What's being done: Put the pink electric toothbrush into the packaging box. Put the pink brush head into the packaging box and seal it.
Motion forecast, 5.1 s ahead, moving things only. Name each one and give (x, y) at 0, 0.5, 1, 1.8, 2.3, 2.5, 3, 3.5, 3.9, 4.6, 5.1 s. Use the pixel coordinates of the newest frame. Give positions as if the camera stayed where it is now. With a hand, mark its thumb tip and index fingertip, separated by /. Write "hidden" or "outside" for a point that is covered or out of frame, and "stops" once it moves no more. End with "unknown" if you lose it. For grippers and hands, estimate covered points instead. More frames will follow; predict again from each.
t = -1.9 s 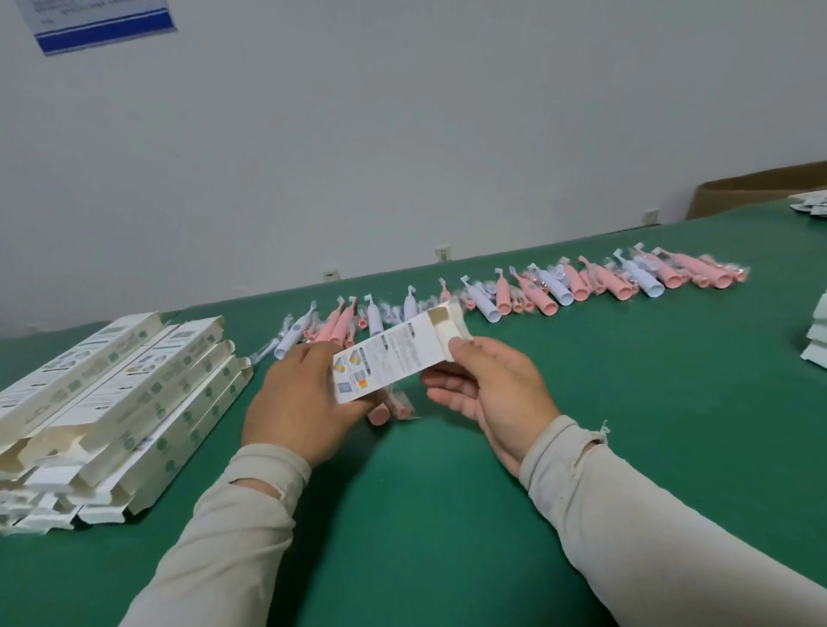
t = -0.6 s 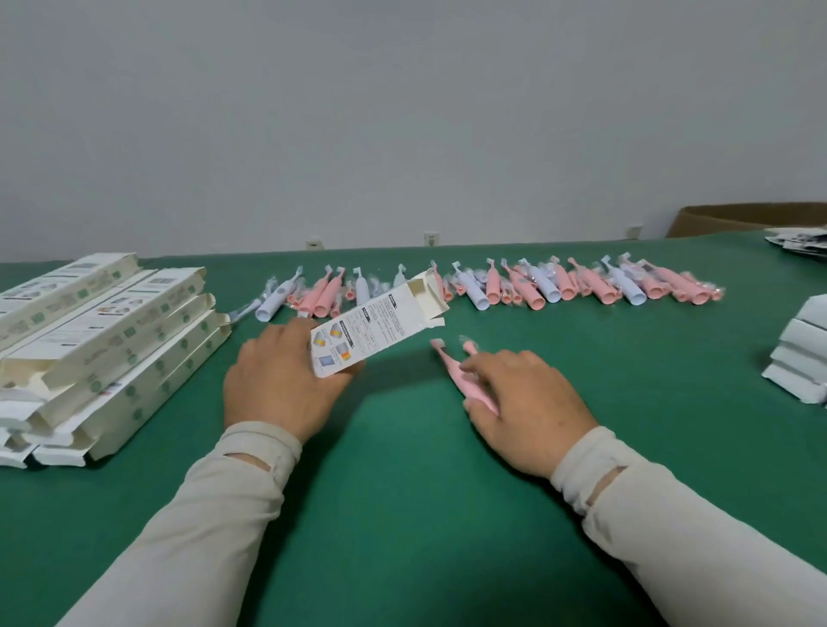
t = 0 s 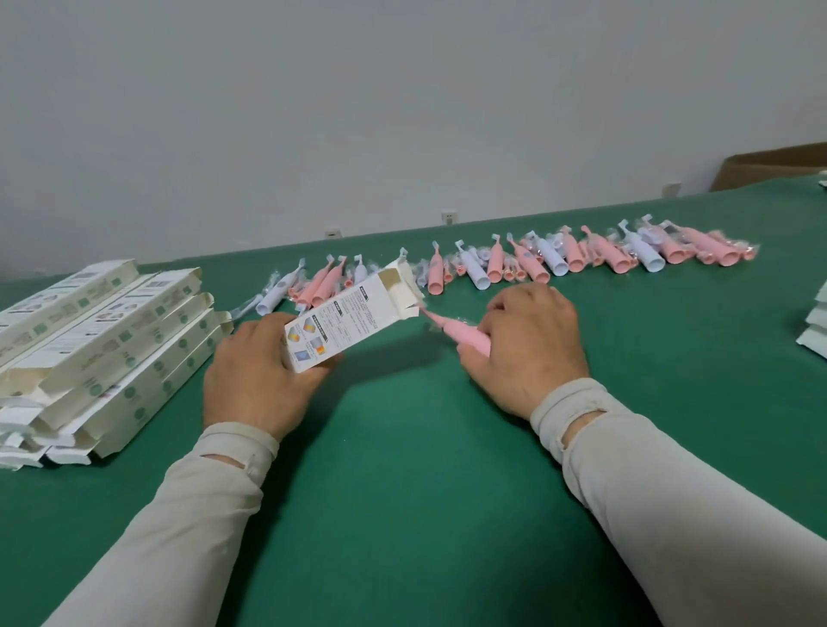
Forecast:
white toothbrush packaging box: (340, 323) (377, 335) (362, 346) (366, 342) (373, 347) (376, 350) (386, 352) (365, 343) (370, 342) (385, 351) (392, 350)
pink electric toothbrush: (465, 335) (541, 276) (515, 284) (432, 331) hidden hidden hidden hidden hidden hidden hidden
wrapped pink brush head: (531, 369) (531, 369) (531, 369) (531, 369) (531, 369) (531, 369) (531, 369) (531, 369) (516, 329) (479, 312) (465, 326)
left hand: (334, 353)/(304, 336) (359, 364)/(329, 327) (368, 377)/(340, 350) (363, 366)/(332, 341) (367, 373)/(340, 343) (368, 377)/(342, 343) (372, 380)/(344, 340) (347, 381)/(320, 337) (352, 381)/(325, 344) (366, 387)/(347, 345) (373, 388)/(352, 348)
right hand: (459, 340)/(485, 333) (518, 267)/(523, 271) (493, 295)/(488, 284) (471, 317)/(463, 314) (442, 339)/(431, 333) (447, 336)/(446, 327) (454, 352)/(446, 355) (526, 314)/(523, 317) (510, 318)/(510, 299) (484, 301)/(504, 284) (466, 312)/(482, 323)

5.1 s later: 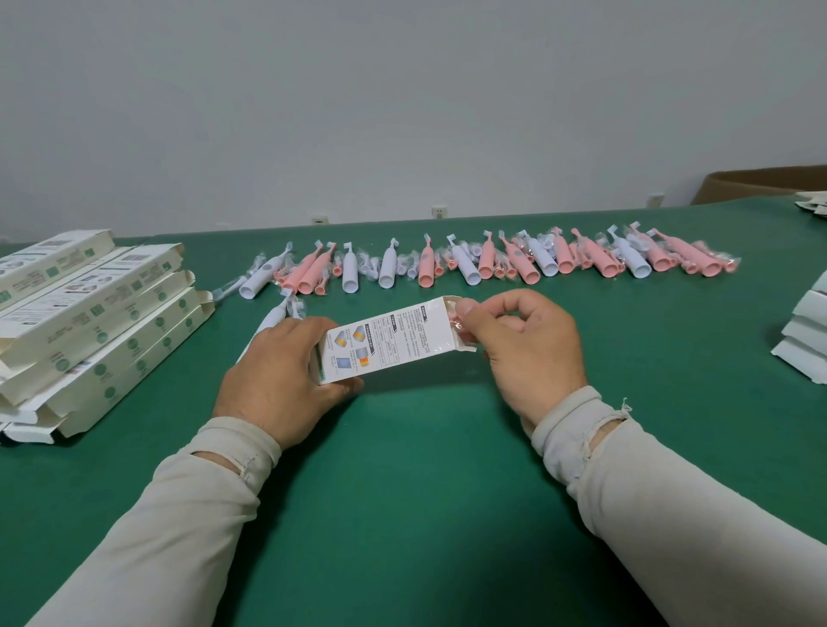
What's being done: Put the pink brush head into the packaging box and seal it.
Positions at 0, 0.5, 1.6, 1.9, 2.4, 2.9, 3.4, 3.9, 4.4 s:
white toothbrush packaging box: (381, 340) (374, 333) (364, 332) (385, 343) (379, 337) stops
wrapped pink brush head: (463, 331) (463, 331) (460, 314) (470, 314) hidden hidden hidden hidden hidden
left hand: (359, 377)/(340, 335) (350, 368)/(331, 326) (338, 364)/(314, 321) (360, 373)/(340, 328) (355, 373)/(337, 328) (358, 375)/(341, 332) (356, 370)/(338, 327) stops
right hand: (460, 305)/(474, 316) (482, 258)/(437, 291) (484, 306)/(473, 305) (464, 309)/(464, 305) (483, 321)/(472, 280) (454, 318)/(440, 296) (458, 306)/(466, 280) (451, 310)/(446, 299) (463, 307)/(448, 295)

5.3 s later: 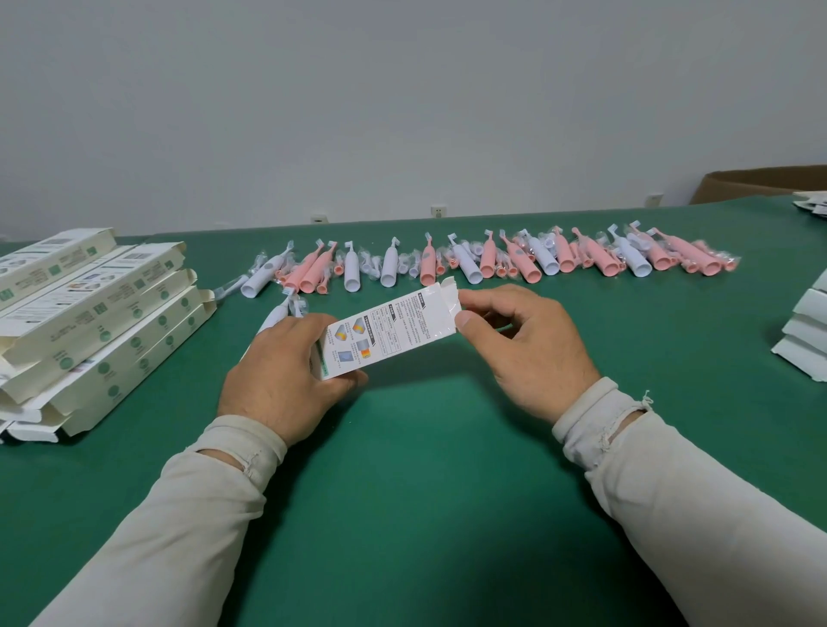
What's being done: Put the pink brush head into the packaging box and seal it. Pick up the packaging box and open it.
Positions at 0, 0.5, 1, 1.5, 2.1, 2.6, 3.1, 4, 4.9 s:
white toothbrush packaging box: (381, 330) (383, 328) (382, 329) (380, 332) (429, 321) (683, 279) outside hidden hidden
white Wisdent packaging box: (87, 292) (87, 292) (87, 292) (87, 292) (87, 292) (87, 292) (87, 292) (87, 292) (137, 295)
left hand: (362, 368)/(341, 326) (363, 367)/(341, 328) (363, 368)/(341, 329) (367, 370)/(343, 329) (384, 375)/(375, 320) (593, 398)/(550, 293) (487, 394)/(486, 393) (333, 373)/(334, 364) (47, 348)/(70, 324)
right hand: (458, 315)/(450, 289) (462, 322)/(451, 278) (461, 321)/(450, 287) (451, 322)/(444, 308) (505, 305)/(523, 275) (636, 319)/(618, 283) outside (362, 348)/(357, 333) (376, 364)/(372, 378)

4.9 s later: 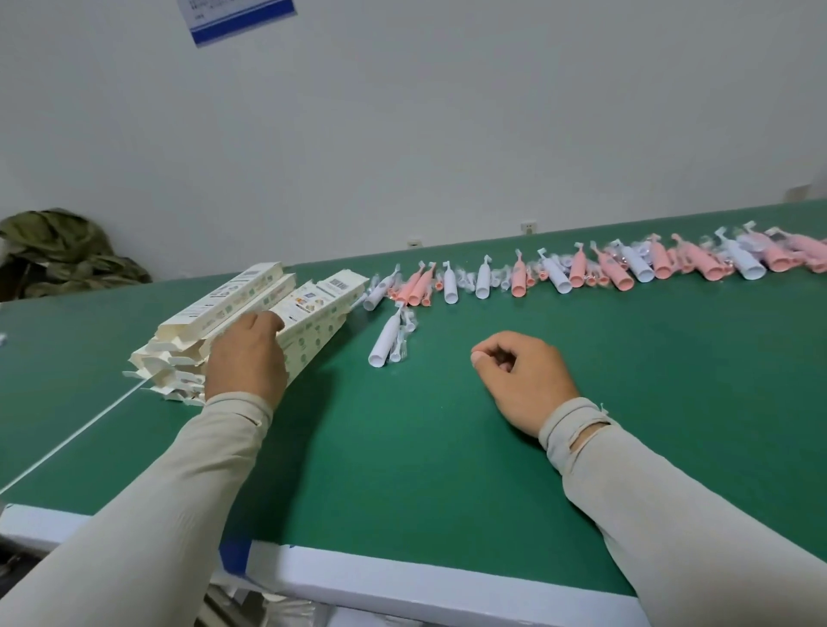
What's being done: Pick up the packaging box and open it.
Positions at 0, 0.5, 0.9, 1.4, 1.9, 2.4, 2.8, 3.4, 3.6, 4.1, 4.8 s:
white Wisdent packaging box: (308, 306) (515, 260) (452, 330) (383, 322) (396, 320) (398, 321) (411, 320) (473, 313) (467, 318) (365, 280) (349, 272)
wrapped white brush head: (398, 346) (398, 346) (398, 346) (398, 346) (398, 346) (398, 346) (398, 346) (398, 346) (398, 346) (398, 346) (403, 365)
left hand: (261, 341)/(270, 326) (497, 338)/(503, 336) (453, 297)/(493, 324) (394, 292)/(424, 310) (423, 302)/(440, 309) (413, 297)/(436, 308) (441, 303)/(456, 319) (442, 361)/(424, 324) (462, 360)/(422, 339) (378, 309)/(339, 308) (364, 305)/(333, 312)
right hand: (476, 356)/(474, 366) (495, 290)/(478, 286) (472, 331)/(449, 345) (448, 359)/(464, 349) (457, 349)/(461, 352) (461, 346)/(445, 336) (461, 345)/(462, 344) (525, 274)/(508, 280) (528, 292)/(516, 298) (505, 335)/(500, 318) (415, 354)/(390, 345)

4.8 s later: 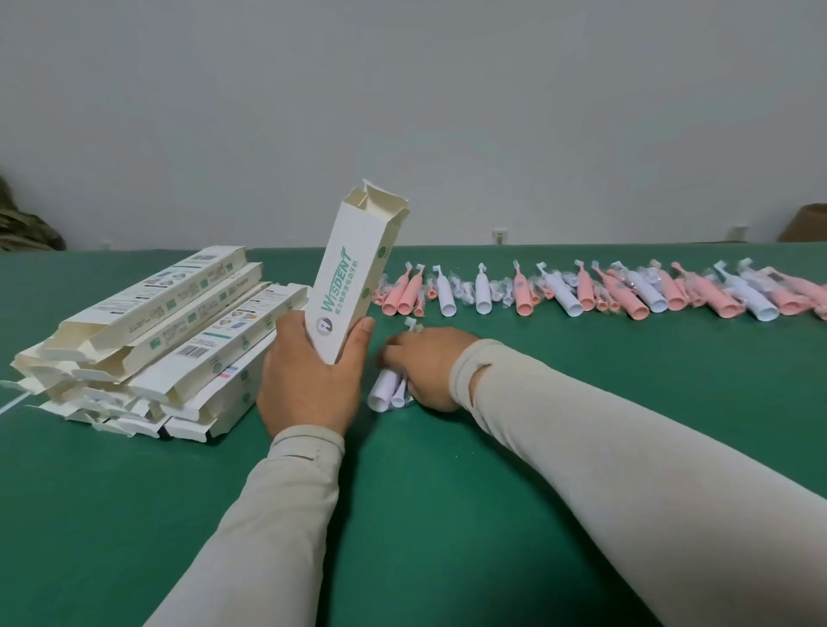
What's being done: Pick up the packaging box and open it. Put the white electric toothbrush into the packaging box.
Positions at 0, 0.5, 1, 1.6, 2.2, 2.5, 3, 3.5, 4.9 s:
white Wisdent packaging box: (350, 274) (475, 337) (475, 324) (500, 349) (496, 357) (477, 342) (480, 348) (488, 354) (502, 364)
white electric toothbrush: (388, 381) (673, 431) (689, 409) (684, 400) (685, 398) (746, 340) (770, 345) (770, 351) (761, 396)
wrapped white brush head: (401, 393) (617, 435) (625, 432) stops
left hand: (366, 319)/(321, 324) (460, 380)/(424, 351) (466, 365)/(422, 337) (482, 385)/(443, 345) (477, 383)/(442, 328) (454, 374)/(424, 332) (456, 376)/(428, 328) (467, 383)/(439, 331) (484, 401)/(456, 349)
right hand: (415, 380)/(383, 365) (618, 399)/(580, 376) (651, 362)/(615, 342) (638, 386)/(633, 403) (620, 389)/(626, 402) (658, 340)/(666, 338) (654, 342)/(657, 346) (655, 345)/(655, 347) (624, 367)/(615, 365)

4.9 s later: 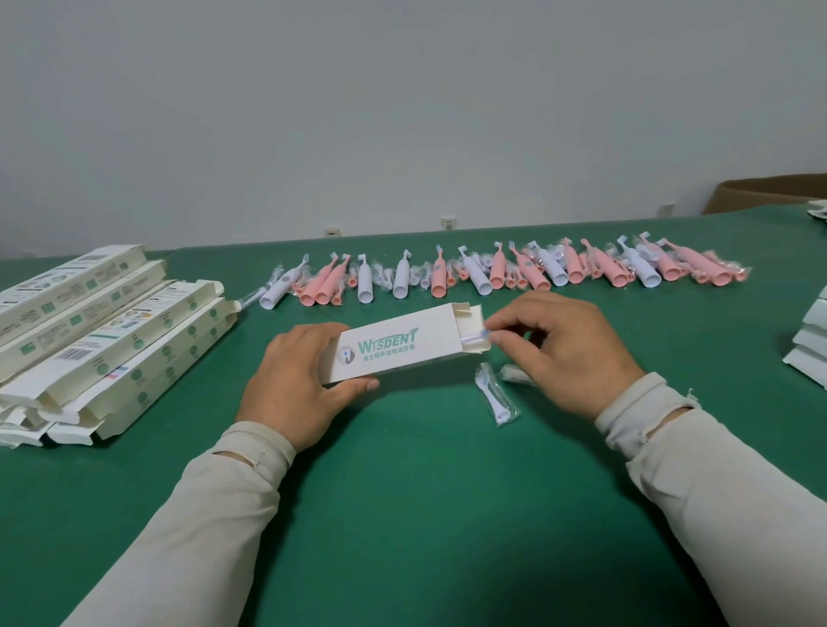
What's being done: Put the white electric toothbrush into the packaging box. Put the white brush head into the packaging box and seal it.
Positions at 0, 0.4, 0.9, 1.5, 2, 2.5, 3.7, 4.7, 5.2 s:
white Wisdent packaging box: (393, 343) (396, 344) (401, 358) (389, 344) (390, 343) (394, 344) (389, 342) (399, 349) (402, 354)
wrapped white brush head: (495, 394) (495, 394) (495, 394) (496, 396) (497, 311) (472, 318) hidden hidden hidden
wrapped white brush head: (517, 375) (517, 375) (517, 375) (517, 375) (517, 375) (517, 375) (530, 378) (496, 315) (480, 337)
right hand: (491, 335)/(483, 334) (473, 346)/(468, 347) (466, 361)/(463, 368) (469, 373)/(487, 363) (508, 304)/(518, 289) (489, 309)/(500, 302) (539, 355)/(542, 359) (511, 309)/(506, 307) (489, 332)/(484, 329)

